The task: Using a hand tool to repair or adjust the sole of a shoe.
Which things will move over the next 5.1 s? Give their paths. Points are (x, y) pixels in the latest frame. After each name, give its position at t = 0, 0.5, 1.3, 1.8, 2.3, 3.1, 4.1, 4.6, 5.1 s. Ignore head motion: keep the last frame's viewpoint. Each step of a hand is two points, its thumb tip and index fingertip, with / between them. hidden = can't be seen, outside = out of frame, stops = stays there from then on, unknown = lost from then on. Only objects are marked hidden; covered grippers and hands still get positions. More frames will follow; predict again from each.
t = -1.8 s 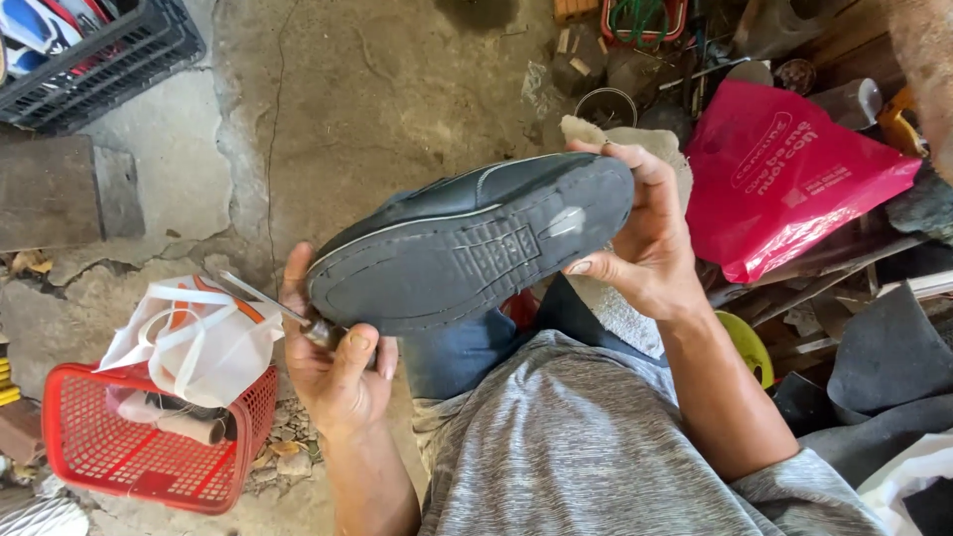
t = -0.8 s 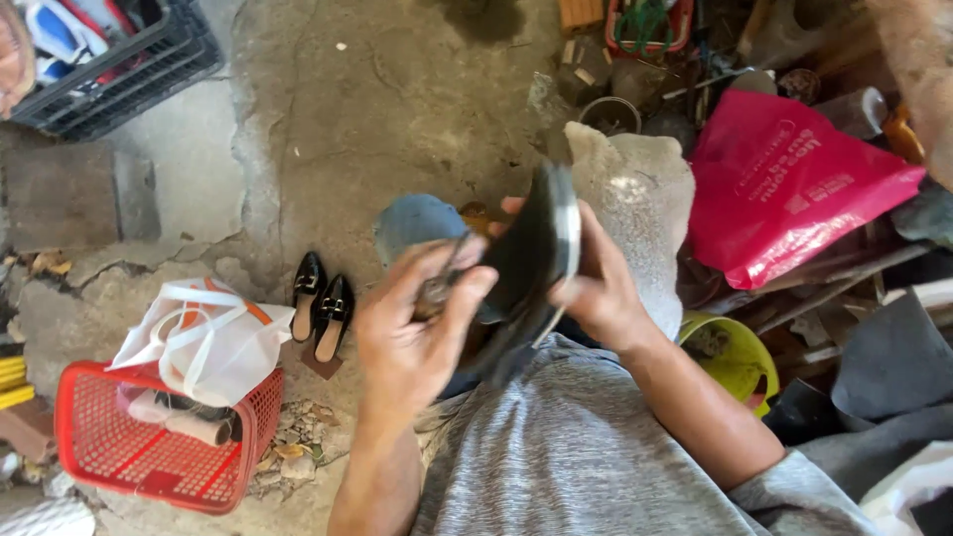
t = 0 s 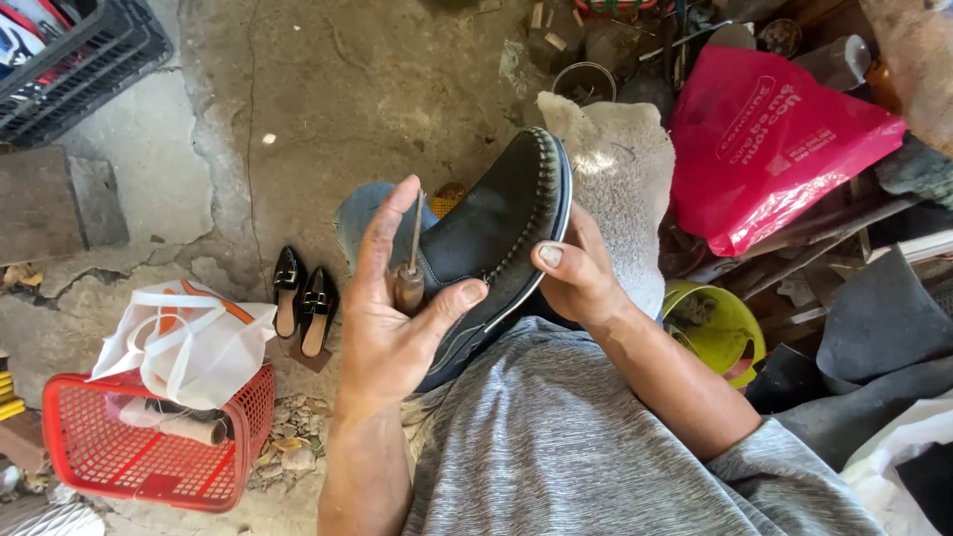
dark leather loafer: (491, 250) (487, 272) (410, 271) (374, 271) (378, 279) (386, 286) (407, 277) (403, 260) (397, 256)
wooden-handled awl: (410, 274) (407, 299) (339, 309) (364, 369) (361, 374) (401, 368) (381, 351) (398, 322) (366, 310)
left hand: (480, 283)/(413, 184) (473, 311)/(417, 211) (406, 302)/(374, 279) (424, 320)/(388, 321) (427, 332)/(402, 334) (453, 325)/(433, 310) (431, 320)/(427, 340) (438, 288)/(425, 290) (440, 290)/(409, 292)
right hand: (534, 250)/(502, 201) (544, 284)/(519, 189) (489, 338)/(453, 340) (474, 320)/(442, 271) (468, 313)/(450, 250) (474, 340)/(458, 248) (462, 335)/(475, 227) (462, 316)/(444, 254) (463, 317)/(457, 243)

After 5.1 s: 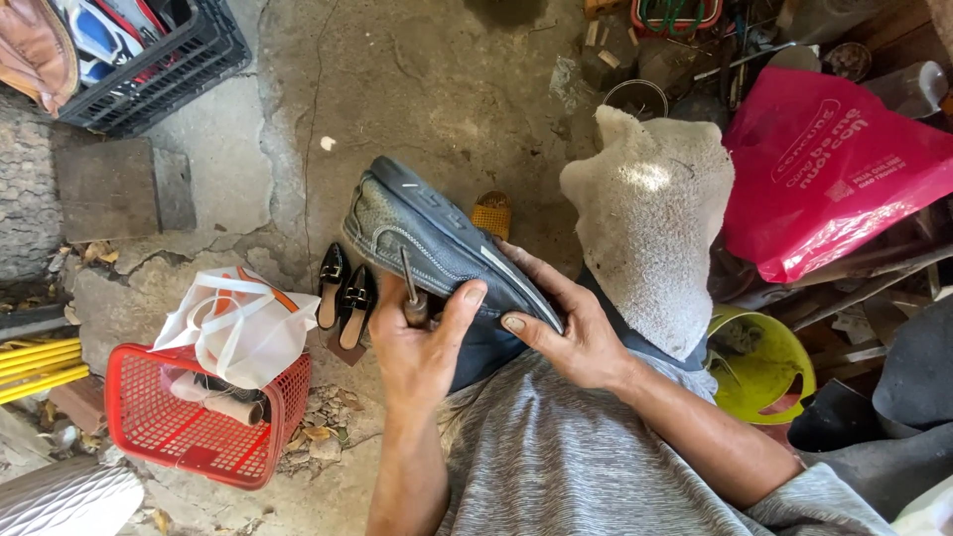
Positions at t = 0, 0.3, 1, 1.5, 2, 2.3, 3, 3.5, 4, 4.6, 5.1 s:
dark leather loafer: (447, 253) (447, 249) (426, 252) (416, 254) (431, 257) (438, 259) (454, 261) (493, 277) (441, 306) (287, 356) (354, 324)
wooden-handled awl: (414, 301) (416, 307) (370, 308) (371, 308) (395, 304) (404, 312) (438, 312) (463, 353) (396, 381) (293, 411) (325, 364)
left hand: (486, 287)/(455, 288) (484, 278)/(465, 310) (432, 266)/(436, 290) (428, 275)/(428, 308) (464, 304)/(445, 278) (477, 305)/(443, 258) (507, 277)/(462, 251) (509, 342)/(485, 338) (421, 356)/(416, 361) (322, 381)/(318, 382) (356, 352)/(348, 343)
right hand: (504, 317)/(503, 246) (510, 321)/(495, 255) (516, 307)/(513, 253) (519, 312)/(507, 245) (525, 318)/(513, 252) (512, 324)/(502, 256) (544, 319)/(540, 252) (545, 314)/(533, 261) (486, 332)/(485, 292) (343, 401)/(329, 329) (400, 359)/(388, 304)

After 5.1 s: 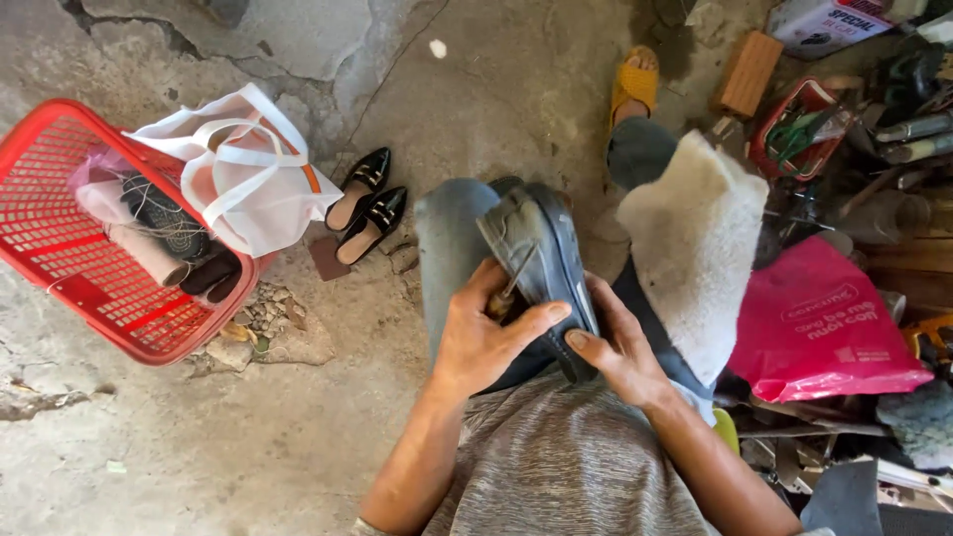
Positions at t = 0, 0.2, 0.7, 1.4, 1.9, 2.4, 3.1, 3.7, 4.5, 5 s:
dark leather loafer: (542, 271) (571, 267) (648, 274) (636, 297) (549, 261) (525, 295) (685, 196) (700, 177) (707, 156) (668, 175)
wooden-handled awl: (505, 296) (541, 292) (613, 302) (608, 292) (503, 287) (463, 288) (578, 259) (640, 339) (582, 296) (592, 253)
left hand: (570, 306)/(540, 288) (599, 289)/(573, 292) (658, 296)/(638, 304) (661, 290)/(638, 303) (556, 281)/(535, 285) (512, 269)/(508, 263) (633, 281)/(612, 257) (666, 323)/(673, 301) (615, 279)/(630, 256) (634, 252)/(587, 173)
right hand: (569, 330)/(558, 267) (600, 328)/(587, 266) (670, 339)/(676, 263) (641, 317)/(634, 260) (580, 264)/(561, 200) (539, 325)/(528, 240) (657, 268)/(684, 253) (753, 193)/(661, 167) (789, 179)/(692, 145) (715, 222)/(660, 184)

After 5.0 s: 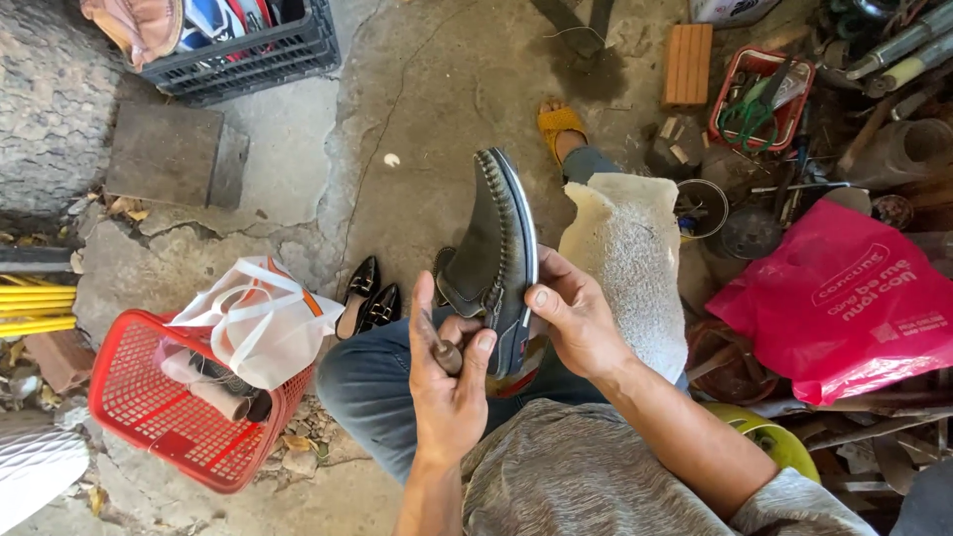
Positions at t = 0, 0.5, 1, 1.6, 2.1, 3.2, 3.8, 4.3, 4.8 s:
dark leather loafer: (494, 261) (529, 250) (525, 283) (536, 295) (513, 333) (521, 326) (532, 340) (576, 304) (587, 313)
wooden-handled awl: (442, 350) (482, 363) (477, 366) (490, 374) (463, 369) (478, 362) (451, 376) (463, 356) (467, 369)
left hand: (480, 338)/(423, 282) (513, 356)/(478, 298) (509, 357)/(491, 352) (521, 367)/(508, 366) (517, 369)/(486, 321) (533, 354)/(483, 298) (504, 371)/(490, 325) (507, 358)/(488, 319) (502, 367)/(495, 325)
right hand: (533, 295)/(510, 261) (559, 266)/(547, 237) (546, 323)/(546, 240) (562, 324)/(544, 251) (539, 404)/(519, 294) (537, 351)/(523, 283) (516, 375)/(538, 283) (550, 350)/(547, 280) (591, 421)/(583, 384)

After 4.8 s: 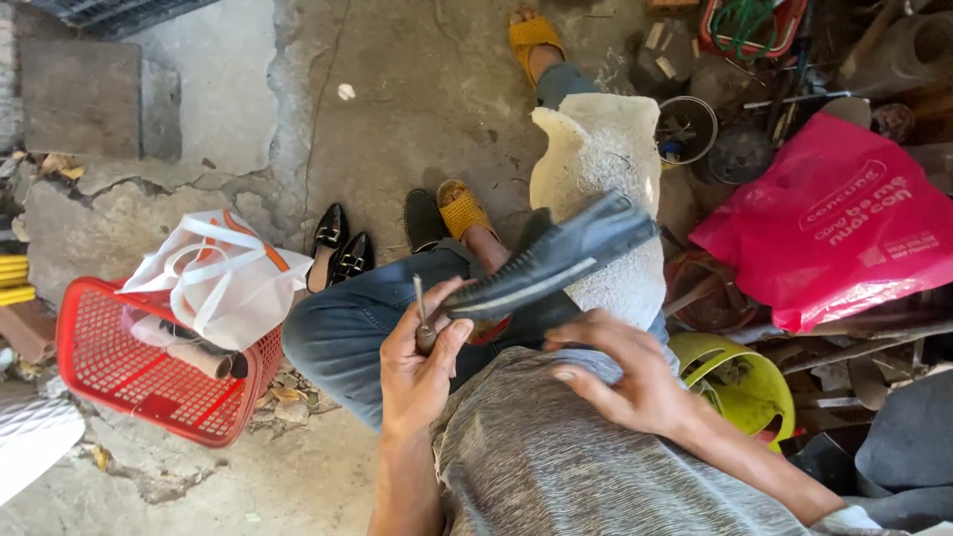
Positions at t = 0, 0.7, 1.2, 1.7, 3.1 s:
dark leather loafer: (551, 261) (455, 322) (490, 418) (495, 324) (455, 287)
wooden-handled awl: (424, 329) (411, 360) hidden hidden hidden
black pointed mule with buckle: (353, 259) (353, 259) (353, 259) (353, 259) (345, 286)
left hand: (463, 324)/(453, 280) (491, 364)/(397, 285) (469, 423)/(452, 328) (484, 323)/(474, 287) (333, 292)/(369, 300)
right hand: (556, 375)/(548, 337) (479, 394)/(489, 327) (482, 408)/(465, 314) (501, 272)/(497, 236) (433, 220)/(446, 198)

